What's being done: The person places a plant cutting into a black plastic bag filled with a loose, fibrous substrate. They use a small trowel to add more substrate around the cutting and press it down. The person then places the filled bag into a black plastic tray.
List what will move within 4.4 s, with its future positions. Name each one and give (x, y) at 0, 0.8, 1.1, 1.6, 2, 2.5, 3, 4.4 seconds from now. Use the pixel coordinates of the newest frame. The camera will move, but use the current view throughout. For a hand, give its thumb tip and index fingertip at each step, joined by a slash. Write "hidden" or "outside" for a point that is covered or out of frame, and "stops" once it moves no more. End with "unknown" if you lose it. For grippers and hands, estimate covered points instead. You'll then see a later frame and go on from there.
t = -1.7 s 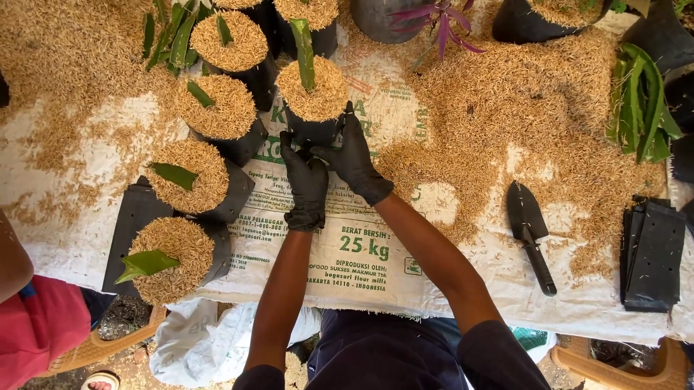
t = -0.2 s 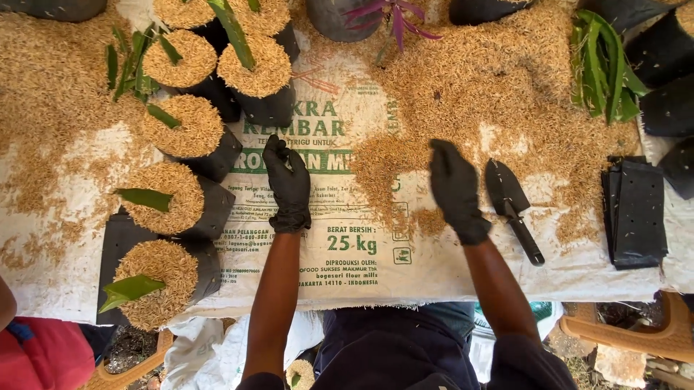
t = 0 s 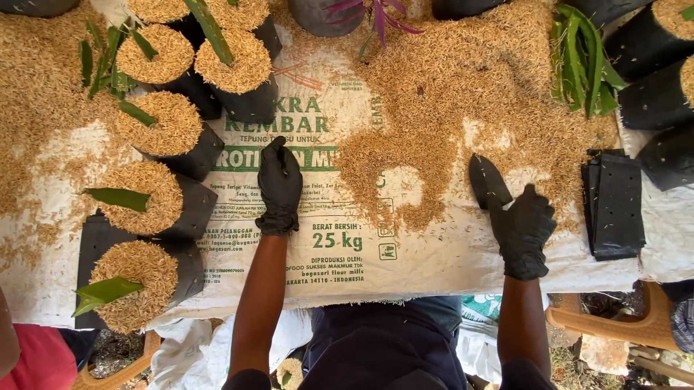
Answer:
small black trowel: (499, 202) (374, 232) (440, 149) (381, 148) (407, 243) (450, 234) (455, 192) (435, 87)
left hand: (283, 151)/(281, 137) (299, 236)/(300, 224) (303, 235)/(305, 223) (303, 235)/(304, 223) (300, 237)/(299, 225) (299, 239)/(297, 228) (304, 244)/(302, 231) (322, 251)/(321, 239)
right hand: (488, 195)/(527, 192) (384, 239)/(386, 235) (435, 161)/(436, 168) (382, 158)/(382, 166) (420, 248)/(419, 244) (464, 240)/(458, 232) (465, 208)/(460, 195) (432, 93)/(427, 96)

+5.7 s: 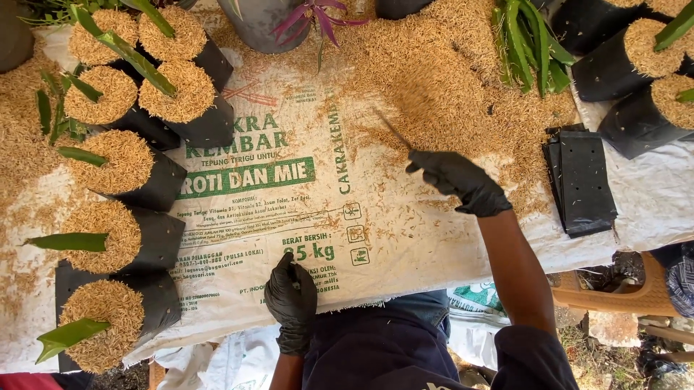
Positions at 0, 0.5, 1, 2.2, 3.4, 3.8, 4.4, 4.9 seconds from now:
small black trowel: (410, 148) (469, 126) (454, 184) (482, 163) stops
black perforated plastic planting bag: (584, 181) (584, 181) (584, 181) (586, 164) (405, 166) (392, 180) (374, 196) (344, 203)
left hand: (294, 267)/(289, 255) (294, 266)/(290, 254) (295, 266)/(293, 255) (298, 266)/(293, 253) (391, 231)/(375, 205) (366, 222)/(357, 205) (355, 214)/(332, 203) (352, 211)/(334, 198)
right hand: (413, 154)/(408, 173) (476, 134)/(464, 150) (465, 192)/(472, 207) (565, 181)/(572, 174) (407, 182)/(406, 185) (392, 198)/(389, 192) (387, 190)/(383, 195) (363, 237)/(395, 186)

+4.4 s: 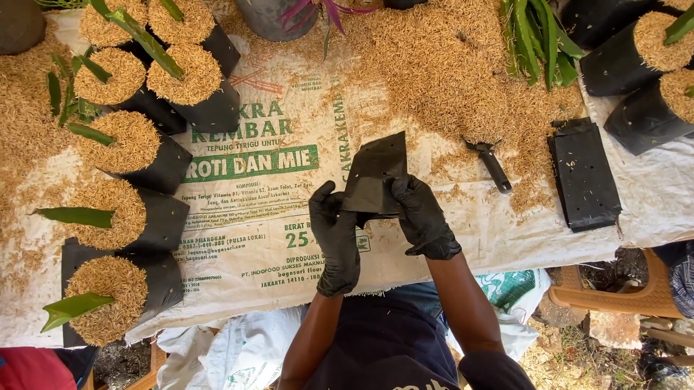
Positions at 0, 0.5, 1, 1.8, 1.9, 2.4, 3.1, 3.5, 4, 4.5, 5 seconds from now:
black perforated plastic planting bag: (375, 179) (345, 184) (380, 179) (373, 176) (373, 178) (381, 187) (381, 179) (382, 183) (395, 182) (396, 173) (404, 174)
left hand: (355, 197)/(333, 186) (353, 194)/(335, 180) (349, 199)/(334, 188) (332, 195)/(319, 181) (335, 194)/(324, 178) (359, 210)/(336, 166) (341, 209)/(345, 196) (363, 200)/(366, 187) (385, 200)/(377, 175) (372, 185)/(365, 155) (377, 184)/(364, 148)
right hand: (388, 175)/(384, 180) (363, 220)/(396, 169) (416, 182)/(418, 175) (411, 179)/(417, 174) (407, 178)/(412, 171) (418, 163)/(418, 149) (420, 155)/(430, 135) (373, 187)/(360, 180) (390, 205)/(384, 171) (473, 166)/(495, 173) (477, 144)/(485, 150)

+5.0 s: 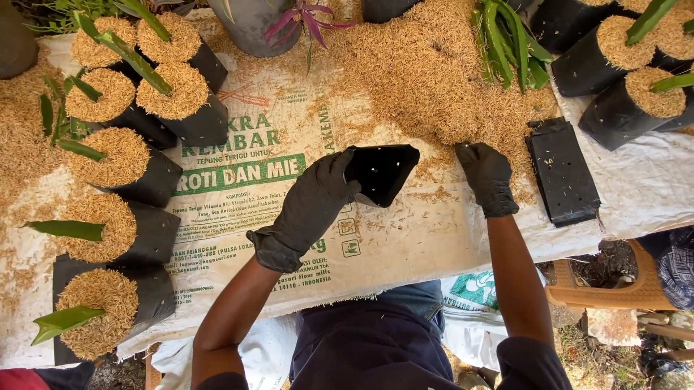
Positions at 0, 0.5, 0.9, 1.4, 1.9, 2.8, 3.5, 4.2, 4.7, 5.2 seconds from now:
small black trowel: (464, 145) (471, 149) (447, 162) (407, 158) (462, 140) (424, 124) (449, 134) (400, 157) (403, 145) (386, 146)
black perforated plastic planting bag: (382, 173) (378, 161) (371, 163) (375, 157) (371, 159) (374, 163) (373, 160) (370, 157) (381, 156) (377, 152)
left hand: (361, 188)/(347, 153) (363, 186)/(348, 144) (363, 171)/(345, 138) (368, 179)/(345, 139) (361, 187)/(338, 143) (358, 199)/(341, 154) (358, 190)/(343, 145) (362, 187)/(344, 140) (375, 178)/(356, 136) (359, 168)/(347, 140)
right hand: (458, 147)/(466, 152) (476, 148)/(483, 142) (465, 170)/(468, 152) (413, 175)/(427, 172) (473, 158)/(482, 144) (418, 126)/(426, 128) (448, 139)/(459, 123) (405, 170)/(410, 158) (416, 155)/(434, 158) (404, 155)/(414, 171)

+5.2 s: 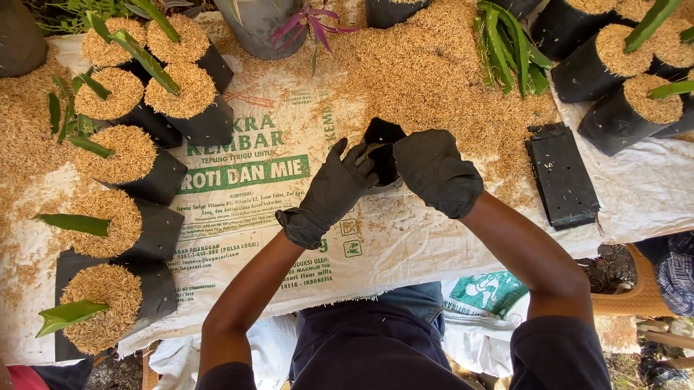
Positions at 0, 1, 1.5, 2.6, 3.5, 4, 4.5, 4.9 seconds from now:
small black trowel: (390, 147) (434, 143) (438, 118) (386, 152) (389, 152) (391, 153) (415, 148) (407, 150)
black perforated plastic planting bag: (382, 154) (384, 160) (380, 161) (375, 166) stops
left hand: (364, 168)/(352, 142) (356, 177)/(362, 166) (352, 179)/(357, 172) (355, 175)/(359, 166) (350, 169)/(355, 153) (357, 171)/(360, 152) (360, 176)/(338, 161) (367, 178)/(343, 182)
right hand: (408, 156)/(418, 173) (453, 157)/(445, 145) (409, 143)/(408, 127) (378, 159)/(381, 150) (381, 169)/(384, 165) (377, 168)/(380, 166) (407, 153)/(413, 143) (390, 161)/(399, 148)

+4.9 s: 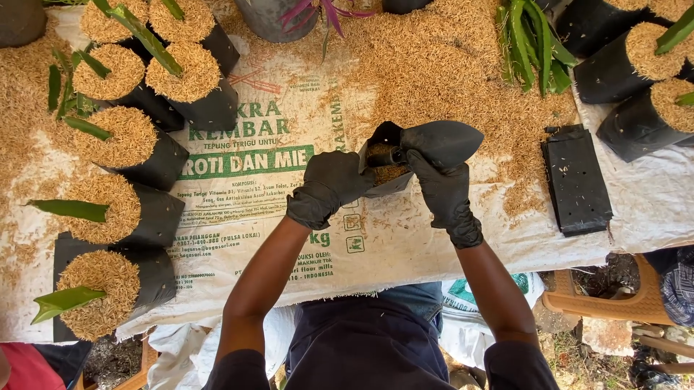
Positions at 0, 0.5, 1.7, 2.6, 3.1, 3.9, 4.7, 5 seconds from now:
small black trowel: (421, 147) (403, 156) (420, 135) (411, 150) (414, 150) (404, 142) (403, 150) (420, 147)
left hand: (376, 174)/(351, 177) (365, 163)/(352, 172) (394, 189)/(397, 172) (405, 201)/(398, 180) (377, 181)/(367, 160) (374, 182)/(377, 147) (377, 180)/(377, 146) (375, 186)/(379, 149)
right hand: (402, 158)/(412, 145) (386, 176)/(389, 161) (410, 145)/(416, 137) (408, 164)/(405, 163) (408, 165)/(409, 164) (415, 156)/(408, 143) (393, 163)/(396, 159) (413, 160)/(413, 154)

